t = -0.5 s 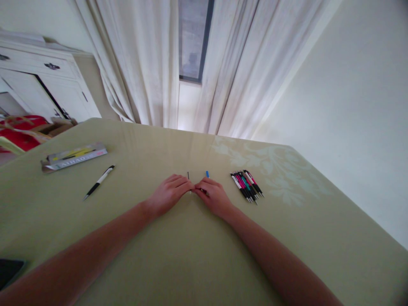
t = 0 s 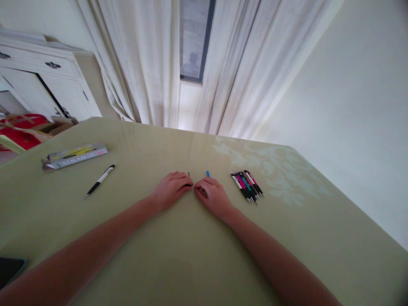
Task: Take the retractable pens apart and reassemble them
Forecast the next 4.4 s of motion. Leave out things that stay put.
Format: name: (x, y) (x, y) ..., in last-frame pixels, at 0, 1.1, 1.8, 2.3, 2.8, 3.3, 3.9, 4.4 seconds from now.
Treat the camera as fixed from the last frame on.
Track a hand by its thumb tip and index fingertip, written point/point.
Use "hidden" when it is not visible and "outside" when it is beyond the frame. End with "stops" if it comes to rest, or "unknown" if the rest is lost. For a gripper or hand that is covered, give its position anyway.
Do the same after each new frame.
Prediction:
black pen grip section: (187, 185) (190, 183) (187, 186) (196, 178) (199, 181) (201, 180) (202, 182) hidden
thin pen ink refill: (189, 175) (189, 175) (189, 175) (189, 175) hidden hidden (187, 182) (189, 186)
left hand: (192, 187)/(193, 187) (192, 184)/(194, 183) (194, 190)/(192, 187) (190, 180)/(190, 180) (194, 188)/(192, 187) (193, 186)/(194, 184) (184, 172)/(184, 176) (187, 180)/(190, 180)
right hand: (196, 189)/(195, 190) (196, 188)/(194, 188) (193, 191)/(192, 188) (204, 178)/(204, 183) (202, 183)/(200, 180) (200, 182)/(202, 184) (207, 176)/(207, 177) (194, 189)/(191, 188)

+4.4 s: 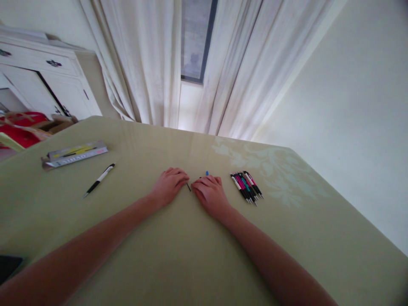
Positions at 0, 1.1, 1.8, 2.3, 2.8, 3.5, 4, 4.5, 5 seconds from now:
black pen grip section: hidden hidden hidden (206, 182) (194, 183) (193, 182) (197, 182) (194, 186) (180, 176)
thin pen ink refill: (188, 186) (180, 172) (182, 181) (181, 173) (180, 173) (180, 172) (184, 177) (185, 176) (191, 170)
left hand: (186, 180)/(189, 180) (188, 177)/(182, 175) (190, 184)/(186, 182) (188, 177)/(186, 174) (186, 178)/(185, 171) (186, 178)/(184, 173) (193, 184)/(190, 180) (193, 183)/(190, 164) (189, 176)/(192, 172)
right hand: (193, 189)/(190, 188) (196, 187)/(194, 176) (197, 187)/(194, 177) (204, 183)/(205, 175) (197, 186)/(195, 178) (197, 185)/(194, 179) (198, 186)/(194, 181) (209, 179)/(210, 169) (209, 179)/(208, 167)

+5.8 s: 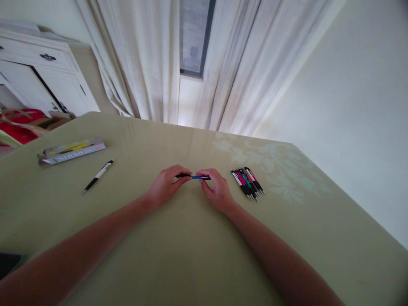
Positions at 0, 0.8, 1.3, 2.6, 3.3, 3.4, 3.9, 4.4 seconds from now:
black pen grip section: (183, 175) (190, 180) stops
left hand: (191, 178)/(193, 175) (194, 182)/(194, 174) (188, 172)/(189, 175) (187, 168)/(184, 182) (191, 176)/(188, 174) (190, 176)/(188, 174) stops

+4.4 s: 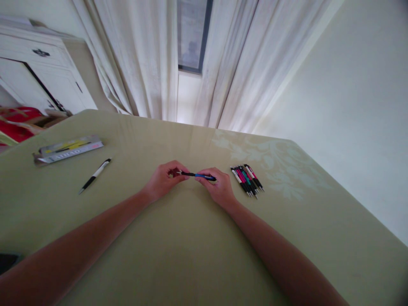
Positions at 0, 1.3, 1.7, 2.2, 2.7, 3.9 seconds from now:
left hand: (191, 177)/(187, 174) (188, 171)/(185, 168) (187, 169)/(186, 165) (186, 167)/(185, 172) (188, 170)/(188, 169) (188, 174)/(186, 173)
right hand: (197, 178)/(197, 175) (196, 176)/(196, 176) (197, 175)/(197, 177) (198, 174)/(198, 175) (198, 174)/(197, 176) (201, 177)/(204, 164)

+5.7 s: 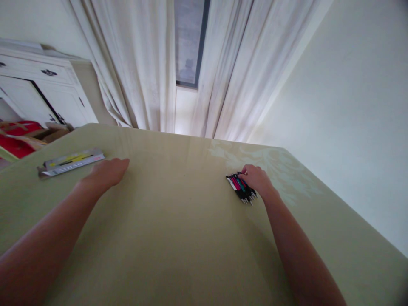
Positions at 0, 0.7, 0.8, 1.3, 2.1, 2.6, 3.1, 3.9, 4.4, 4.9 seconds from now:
white retractable pen (barrel): hidden (184, 192) (186, 191) (200, 179) (199, 179) (198, 180) (198, 180) (198, 180) (207, 176) (211, 172)
black pen grip section: hidden hidden hidden (188, 183) (188, 181) (182, 183) (184, 184) (185, 183) (177, 183) (173, 182)
left hand: (130, 171)/(127, 172) (192, 186)/(191, 178) (193, 188)/(191, 182) (192, 186)/(190, 183) (187, 178)/(186, 186) (190, 182)/(189, 187) (190, 182)/(188, 188) (190, 184)/(192, 183) (184, 181)/(187, 180) (183, 178)/(184, 178)
right hand: (237, 174)/(241, 175) (191, 189)/(193, 191) (192, 188)/(194, 188) (208, 175)/(208, 176) (204, 176)/(203, 177) (202, 177)/(202, 178) (202, 177)/(202, 178) (203, 176)/(203, 178) (211, 173)/(211, 174) (214, 174)/(216, 174)

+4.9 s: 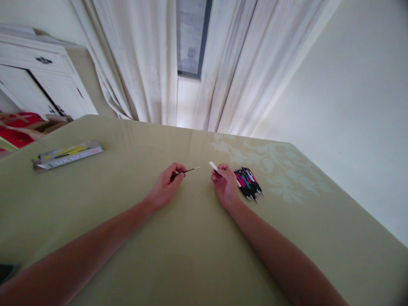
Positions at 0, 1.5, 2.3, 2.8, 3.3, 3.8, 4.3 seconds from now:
white retractable pen (barrel): (215, 167) (200, 177) (206, 172) stops
black pen grip section: (175, 177) (175, 177) (185, 185) (185, 183) (186, 182) (185, 180) (188, 179)
thin pen ink refill: (191, 170) (195, 174) (191, 183) (188, 188) stops
left hand: (185, 173)/(186, 173) (187, 173)/(186, 176) (192, 185)/(191, 187) (195, 184)/(195, 183) (194, 184)/(192, 183) (192, 181)/(192, 181) (190, 181)/(196, 180)
right hand: (218, 169)/(220, 170) (203, 174)/(204, 176) (208, 177)/(204, 175) (199, 177)/(198, 180) (195, 183)/(193, 185) stops

